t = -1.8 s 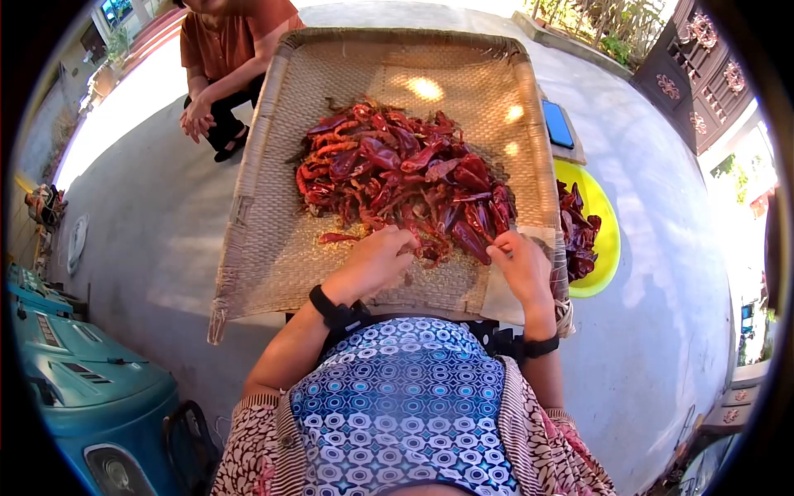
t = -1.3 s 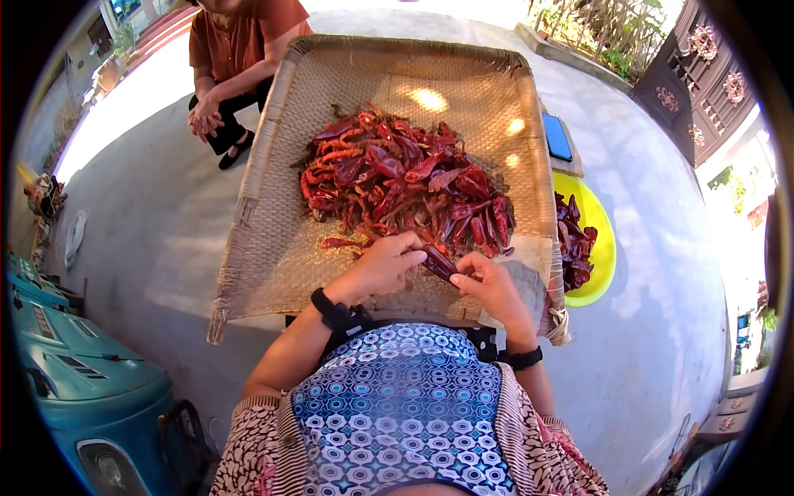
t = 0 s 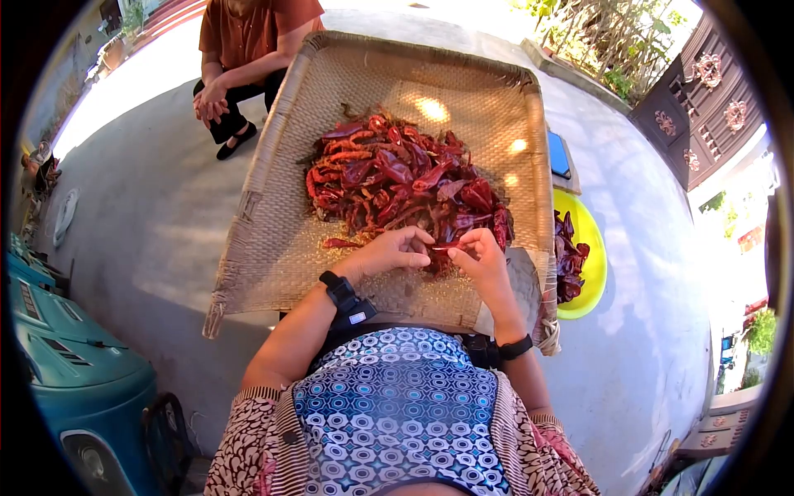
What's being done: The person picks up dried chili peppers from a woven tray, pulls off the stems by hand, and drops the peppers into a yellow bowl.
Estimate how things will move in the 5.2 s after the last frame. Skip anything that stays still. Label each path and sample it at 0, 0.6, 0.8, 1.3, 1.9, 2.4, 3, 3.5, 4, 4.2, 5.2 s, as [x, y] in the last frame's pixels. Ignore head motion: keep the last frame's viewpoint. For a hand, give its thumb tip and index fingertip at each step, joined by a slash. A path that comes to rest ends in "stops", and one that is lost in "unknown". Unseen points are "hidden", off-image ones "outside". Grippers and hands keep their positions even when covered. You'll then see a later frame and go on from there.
small red dried chili: [440, 252] [547, 203] hidden hidden hidden hidden hidden hidden hidden hidden hidden
red dried chili: hidden hidden [472, 220] [449, 243] [519, 206] hidden hidden hidden hidden hidden hidden
long red dried chili: hidden hidden hidden hidden hidden [479, 232] [430, 256] hidden hidden hidden hidden
left hand: [428, 255]/[430, 248] [426, 256]/[427, 255] [426, 255]/[426, 254] [428, 251]/[430, 241] [423, 250]/[426, 244] [422, 250]/[426, 239] [420, 243]/[422, 244] stops
right hand: [453, 248]/[464, 241] [545, 209]/[539, 209] [502, 222]/[503, 211] [456, 253]/[462, 241] [517, 225]/[510, 229] [474, 237]/[477, 223] [444, 268]/[446, 263] [514, 239]/[516, 238] [452, 265]/[456, 256] [440, 264]/[444, 259] [501, 234]/[512, 226]

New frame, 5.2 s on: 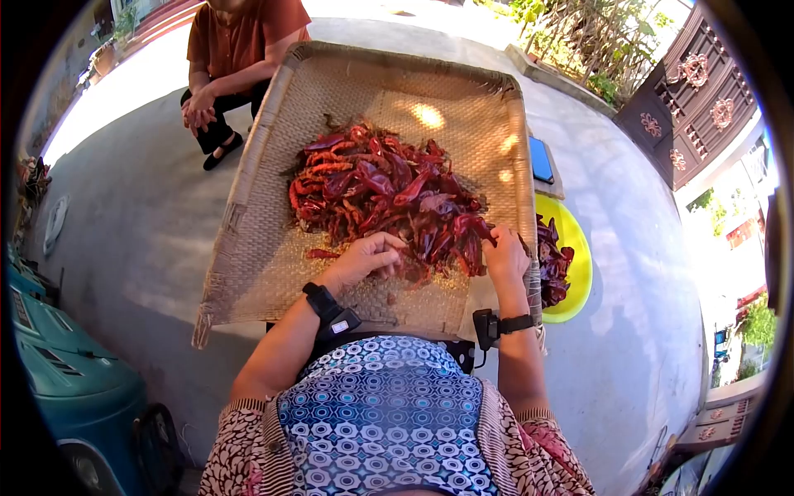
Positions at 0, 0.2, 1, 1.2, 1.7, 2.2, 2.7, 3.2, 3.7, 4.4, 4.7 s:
glossy red dried chili: [479, 229] [442, 241] hidden hidden hidden hidden hidden hidden hidden hidden hidden
wide bright red dried chili: hidden hidden [461, 226] [460, 226] [406, 253] [416, 259] hidden hidden hidden hidden hidden
slender red dried chili: hidden hidden hidden hidden hidden hidden hidden [468, 260] [403, 264] hidden hidden
right hand: [483, 241]/[494, 233] [446, 257]/[456, 248] [492, 229]/[490, 219] [471, 231]/[471, 213] [423, 256]/[427, 248] [437, 256]/[435, 261] [481, 241]/[489, 240] [471, 243]/[474, 245] [411, 279]/[411, 272] [470, 233]/[470, 228] [430, 245]/[441, 233]

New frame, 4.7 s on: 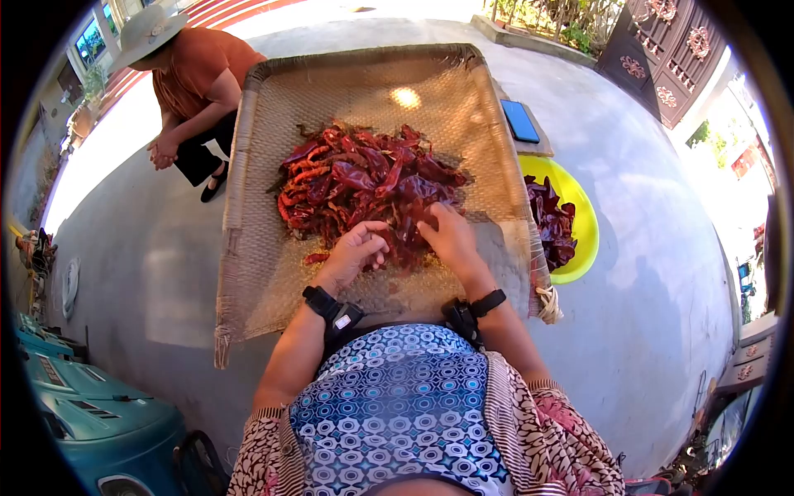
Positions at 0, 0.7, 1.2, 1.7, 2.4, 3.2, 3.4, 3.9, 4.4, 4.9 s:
red dried chili: [421, 219] [452, 194] hidden hidden hidden hidden hidden hidden hidden hidden
brownish red dried chili: hidden hidden hidden [397, 243] [506, 179] hidden hidden hidden hidden hidden
short dark red dried chili: hidden hidden hidden hidden hidden [475, 232] [475, 232] [475, 232] [490, 207] hidden
right hand: [420, 228]/[428, 214] [456, 213]/[456, 214] [417, 232]/[413, 215] [396, 253]/[403, 242] [482, 192]/[474, 190] [412, 251]/[415, 243] [408, 255]/[409, 250] [492, 217]/[499, 210] [502, 208]/[506, 205] [417, 191]/[416, 171]

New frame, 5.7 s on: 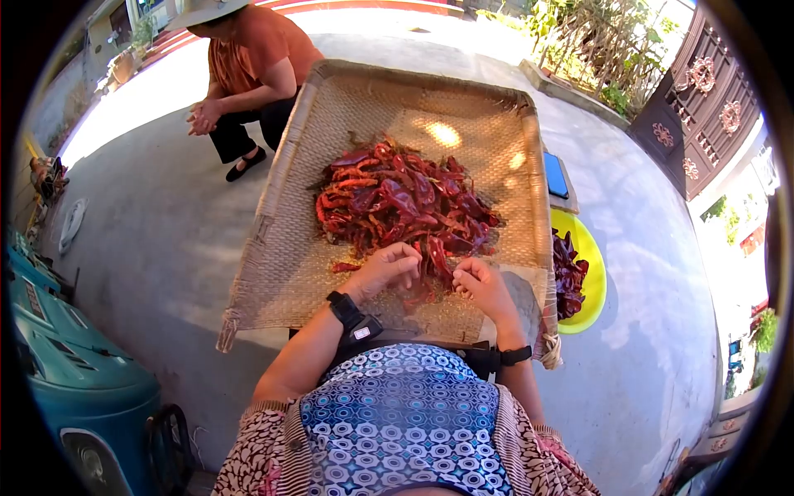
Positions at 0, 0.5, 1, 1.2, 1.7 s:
wide dark red dried chili: hidden [456, 241] [432, 254] [454, 250] hidden
left hand: [416, 260]/[417, 262] [380, 223]/[383, 220] [402, 244]/[399, 230] [380, 220]/[390, 219] [357, 209]/[375, 221]
right hand: [458, 271]/[457, 274] [472, 249]/[478, 236] [446, 265]/[450, 258] [469, 257]/[469, 256] [445, 255]/[439, 250]

